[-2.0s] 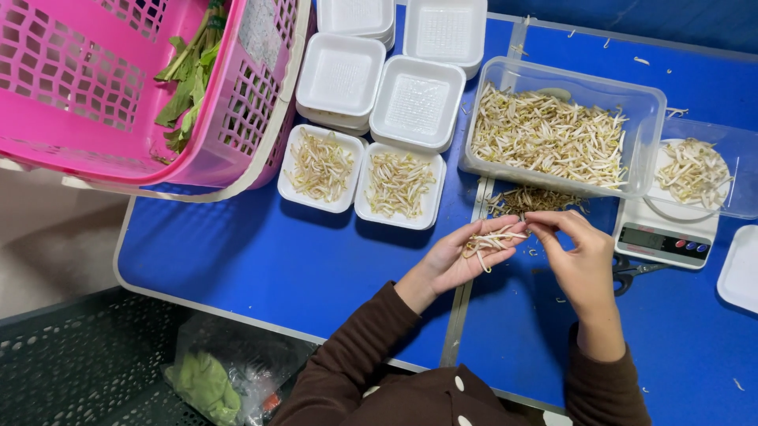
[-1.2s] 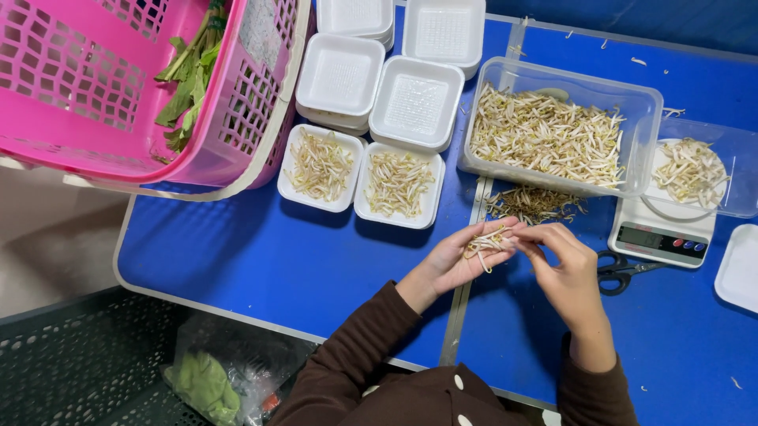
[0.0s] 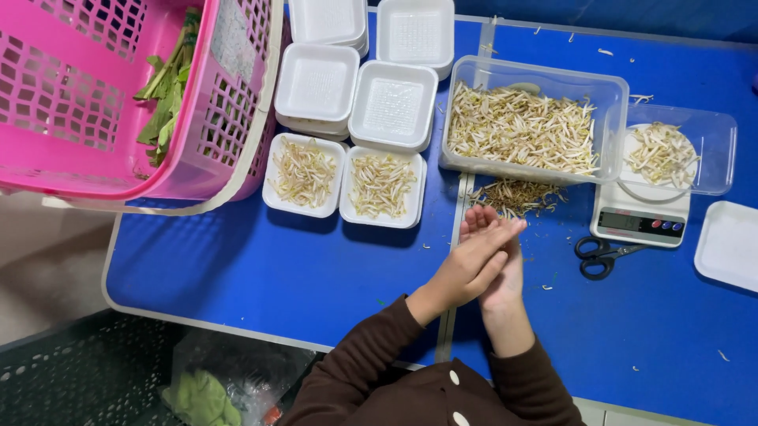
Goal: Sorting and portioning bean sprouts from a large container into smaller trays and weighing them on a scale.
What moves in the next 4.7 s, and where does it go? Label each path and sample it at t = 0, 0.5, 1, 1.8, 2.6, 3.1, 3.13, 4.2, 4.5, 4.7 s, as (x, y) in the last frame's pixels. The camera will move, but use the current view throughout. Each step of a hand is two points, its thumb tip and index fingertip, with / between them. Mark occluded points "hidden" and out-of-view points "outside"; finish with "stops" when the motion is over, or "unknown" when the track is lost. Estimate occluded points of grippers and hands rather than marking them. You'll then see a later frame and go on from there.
handful of bean sprouts: hidden hidden hidden hidden hidden hidden hidden (505, 221) (457, 252) (455, 244)
left hand: (507, 253)/(525, 225) (497, 255)/(531, 238) (493, 267)/(494, 245) (467, 241)/(464, 218) (471, 240)/(480, 222) (468, 238)/(482, 228) (468, 238)/(482, 229) (459, 225)/(486, 223) (461, 224)/(479, 227) (457, 222)/(479, 224)
right hand: (511, 219)/(494, 208) (503, 229)/(491, 222) (477, 237)/(470, 234) outside outside (518, 159)/(513, 129) (509, 158)/(504, 127) (511, 216)/(511, 207) (456, 249)/(452, 243) (460, 247)/(460, 230)

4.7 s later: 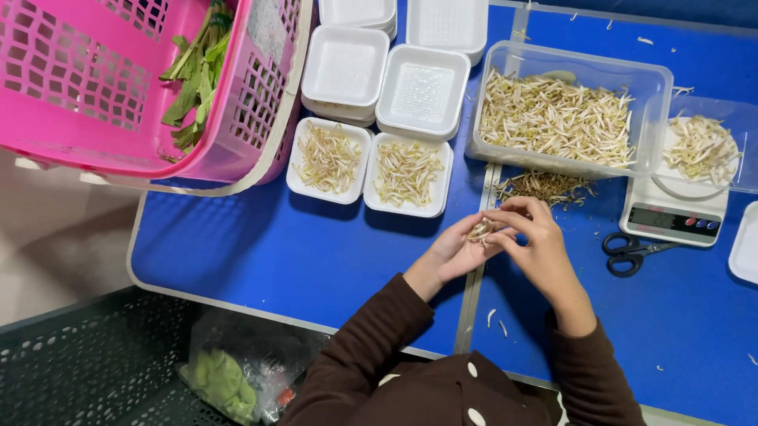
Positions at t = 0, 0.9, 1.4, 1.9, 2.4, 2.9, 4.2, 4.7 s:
left hand: (483, 210)/(505, 212) (489, 213)/(515, 212) (491, 216)/(517, 214) (491, 215)/(520, 211) (485, 216)/(512, 206) (489, 216)/(517, 209) (494, 221)/(517, 216) (490, 221)/(520, 219)
right hand: (488, 234)/(489, 217) (482, 324)/(504, 322) (501, 304)/(509, 313) unknown

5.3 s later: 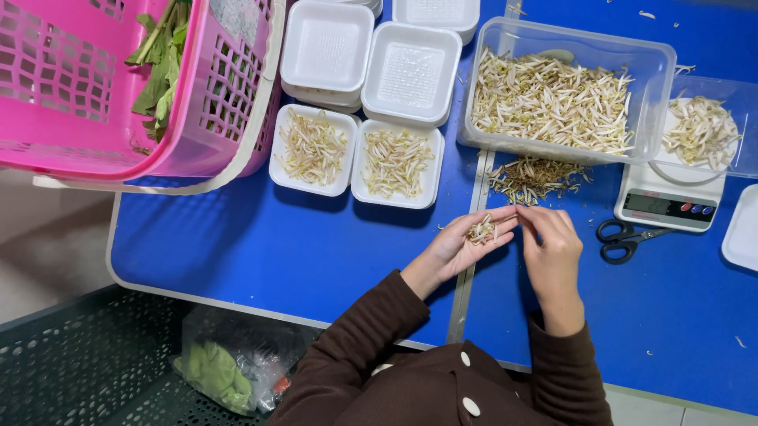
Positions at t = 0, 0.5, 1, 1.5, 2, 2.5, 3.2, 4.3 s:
handful of bean sprouts: (481, 231) (485, 234) (480, 228) (482, 234) (472, 223) (466, 220) (470, 224) (735, 161)
left hand: (486, 214)/(513, 211) (490, 216)/(514, 210) (484, 211)/(513, 205) (488, 214)/(516, 213) (474, 205)/(505, 199) (468, 202)/(497, 194) (474, 201)/(502, 196) (489, 233)/(502, 213)
right hand: (525, 215)/(516, 209) (525, 210)/(516, 207) (530, 216)/(524, 218) (527, 220)/(527, 216) (533, 219)/(535, 217) (523, 213)/(525, 208) (487, 225)/(485, 217) outside

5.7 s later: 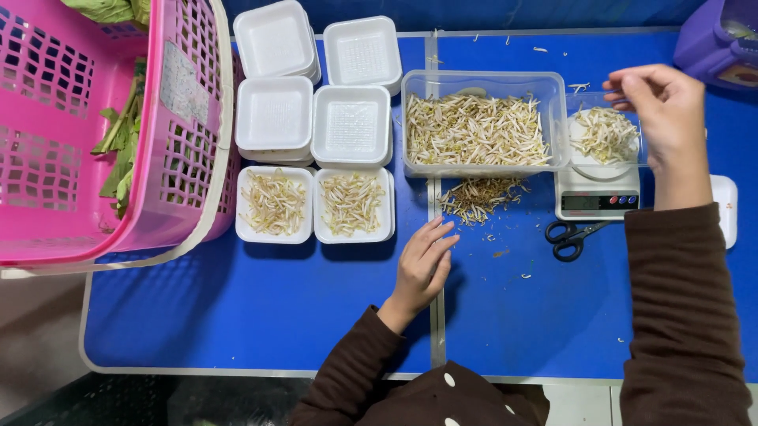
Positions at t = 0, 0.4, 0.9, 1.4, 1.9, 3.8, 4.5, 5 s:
white square foam tray: (274, 112) (274, 112) (274, 112) (274, 112) (274, 112) (274, 112) (275, 120) (297, 131)
left hand: (447, 251)/(457, 239) (448, 252)/(459, 242) (448, 253)/(458, 242) (449, 254)/(459, 244) (450, 254)/(460, 244) (292, 159)/(273, 144) (294, 157)/(303, 162) (309, 205)/(305, 188)
right hand: (629, 76)/(616, 76) (649, 118)/(630, 110) (618, 130)/(617, 132) (626, 123)/(628, 127) (630, 120)/(632, 125) (670, 147)/(680, 140) (660, 148)/(667, 145) (663, 148)/(675, 140)

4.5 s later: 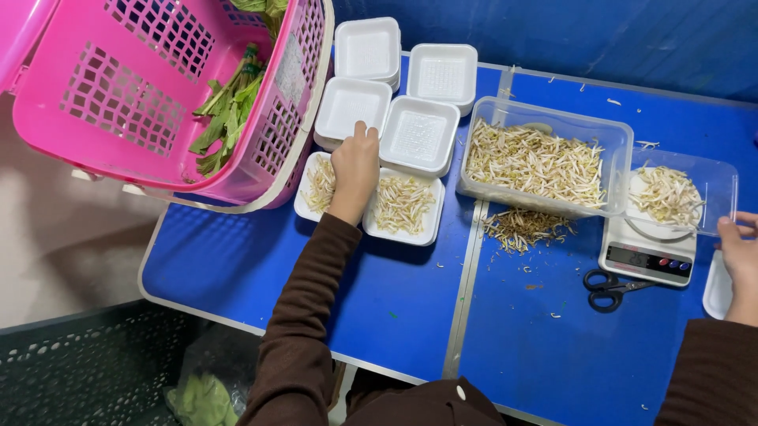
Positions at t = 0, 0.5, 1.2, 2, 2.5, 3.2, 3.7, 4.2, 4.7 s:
shallow clear plastic container: (678, 192) (678, 192) (674, 188) (699, 196) (657, 278) (587, 266) (566, 256) (562, 248) (549, 241)
white square foam tray: (353, 110) (383, 115) (517, 284) (521, 286) (506, 278) (489, 262) (493, 263) (500, 258) (501, 246)
small heap of bean sprouts: (667, 195) (667, 195) (665, 190) (689, 200) (657, 279) (593, 266) (562, 255) (535, 245) (515, 239)
left hand: (363, 144)/(370, 150) (376, 179)/(379, 162) (482, 278)/(466, 266) (495, 272)/(478, 276) (472, 278)/(469, 258) (465, 285)/(460, 229) (468, 285)/(464, 230) (478, 280)/(471, 225) (488, 270)/(467, 218)
right hand: (724, 217)/(733, 216) (727, 213)/(742, 208) (724, 199)/(731, 198) (755, 217)/(752, 209) (747, 282)/(748, 258) (661, 263)/(660, 237) (638, 247)/(635, 222) (622, 245)/(625, 216) (557, 248)/(558, 220)

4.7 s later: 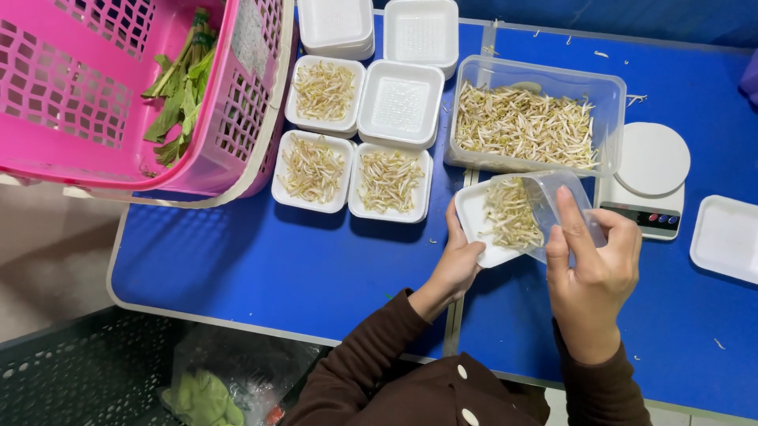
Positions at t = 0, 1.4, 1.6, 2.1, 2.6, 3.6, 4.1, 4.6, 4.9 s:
shallow clear plastic container: (551, 215) (536, 248) (559, 247) (587, 233) (744, 150) (665, 145) stops
white square foam tray: (496, 221) (502, 219) (505, 219) (503, 222) (475, 226) (486, 234) (486, 234) (497, 270) (470, 286)
small heap of bean sprouts: (512, 213) (502, 216) (502, 216) (503, 219) (475, 225) (487, 232) (488, 231) (497, 267) (470, 285)
left hand: (484, 247)/(459, 194) (488, 243)/(462, 191) (485, 245)/(464, 192) (484, 246)/(463, 194) (458, 251)/(434, 201) (465, 256)/(452, 205) (465, 255)/(451, 206) (469, 283)/(474, 231) (439, 300)/(442, 246)
right hand: (562, 224)/(564, 195) (525, 298)/(518, 298) (551, 304)/(557, 296) (593, 280)/(603, 254) outside (725, 159)/(720, 157) (741, 164)/(735, 158) (627, 196)/(629, 196) (507, 209)/(507, 204)

